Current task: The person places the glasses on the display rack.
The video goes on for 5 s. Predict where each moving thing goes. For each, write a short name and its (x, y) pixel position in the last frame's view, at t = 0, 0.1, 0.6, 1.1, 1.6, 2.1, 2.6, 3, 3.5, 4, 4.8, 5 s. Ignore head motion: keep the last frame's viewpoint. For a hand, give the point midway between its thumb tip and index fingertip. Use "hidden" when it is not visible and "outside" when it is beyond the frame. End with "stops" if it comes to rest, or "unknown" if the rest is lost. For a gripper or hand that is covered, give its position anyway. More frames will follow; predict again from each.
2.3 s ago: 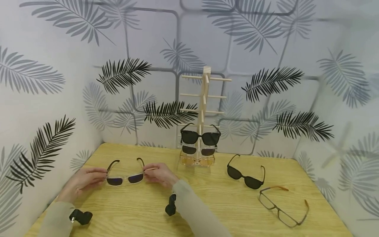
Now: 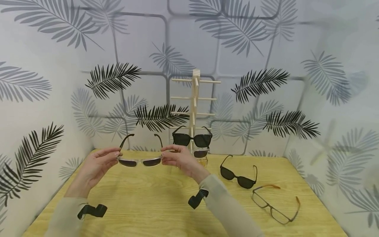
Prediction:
clear-framed sunglasses with dark blue lenses: (140, 160) (141, 159) (150, 153) (161, 147) (176, 141) (187, 135) (192, 130) (194, 126) (193, 122) stops
left hand: (126, 149) (127, 148) (135, 142) (145, 136) (158, 130) (169, 124) (174, 120) (177, 117) stops
right hand: (165, 149) (166, 148) (175, 141) (186, 135) (199, 130) (207, 124) (212, 119) (214, 118) (213, 115) (212, 116) (216, 117) (218, 120)

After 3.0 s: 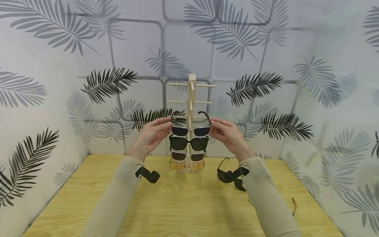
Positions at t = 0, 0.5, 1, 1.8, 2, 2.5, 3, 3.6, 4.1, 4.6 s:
left hand: (173, 120) (172, 118) (173, 119) (171, 118) (172, 119) (180, 130) (195, 147) (211, 162) (217, 167) (218, 165)
right hand: (210, 120) (209, 118) (208, 119) (212, 120) (214, 123) (217, 135) (224, 150) (236, 163) (247, 169) (249, 172)

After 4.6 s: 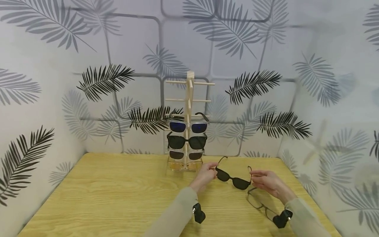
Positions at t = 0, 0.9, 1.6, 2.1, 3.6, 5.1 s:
black sunglasses with thin arms: (233, 178) (234, 184) (238, 176) (240, 171) (239, 152) (220, 138)
left hand: (216, 164) (215, 169) (219, 163) (220, 158) (218, 138) (198, 124)
right hand: (247, 171) (247, 174) (251, 164) (255, 159) (257, 143) (243, 129)

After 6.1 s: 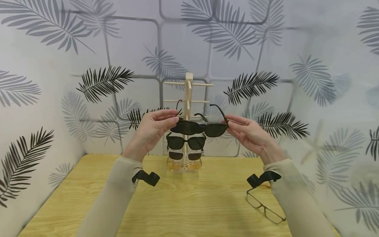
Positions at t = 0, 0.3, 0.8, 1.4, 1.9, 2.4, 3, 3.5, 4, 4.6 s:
black sunglasses with thin arms: (202, 126) (197, 123) (191, 116) (190, 109) stops
left hand: (179, 116) (175, 113) (170, 107) (171, 102) (169, 100) (171, 101) (170, 100) (170, 103) (182, 116) (193, 131)
right hand: (225, 118) (222, 114) (214, 109) (211, 102) (208, 100) (209, 102) (209, 103) (214, 107) (220, 120) (225, 133)

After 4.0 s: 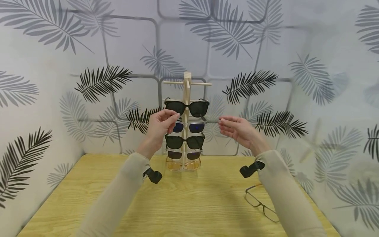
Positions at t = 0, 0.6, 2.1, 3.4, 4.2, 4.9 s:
gray eyeglasses with orange temple tips: (262, 204) (262, 204) (262, 204) (263, 203) (264, 205) (253, 196)
left hand: (181, 115) (191, 130) (216, 162) (239, 179) (243, 185) (234, 180)
right hand: (219, 119) (224, 132) (251, 167) (277, 203) (278, 203) (267, 192)

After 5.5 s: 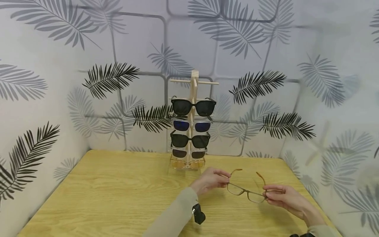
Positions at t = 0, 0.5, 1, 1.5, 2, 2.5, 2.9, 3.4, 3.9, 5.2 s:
gray eyeglasses with orange temple tips: (246, 190) (244, 179) (245, 172) (245, 165) (245, 156) (246, 148) (246, 143) (245, 138) (240, 127) (216, 102)
left hand: (228, 173) (225, 165) (225, 158) (224, 150) (223, 141) (224, 134) (223, 129) (221, 123) (217, 115) (192, 93)
right hand: (260, 185) (259, 175) (260, 167) (260, 160) (262, 152) (264, 144) (265, 139) (264, 134) (261, 123) (237, 98)

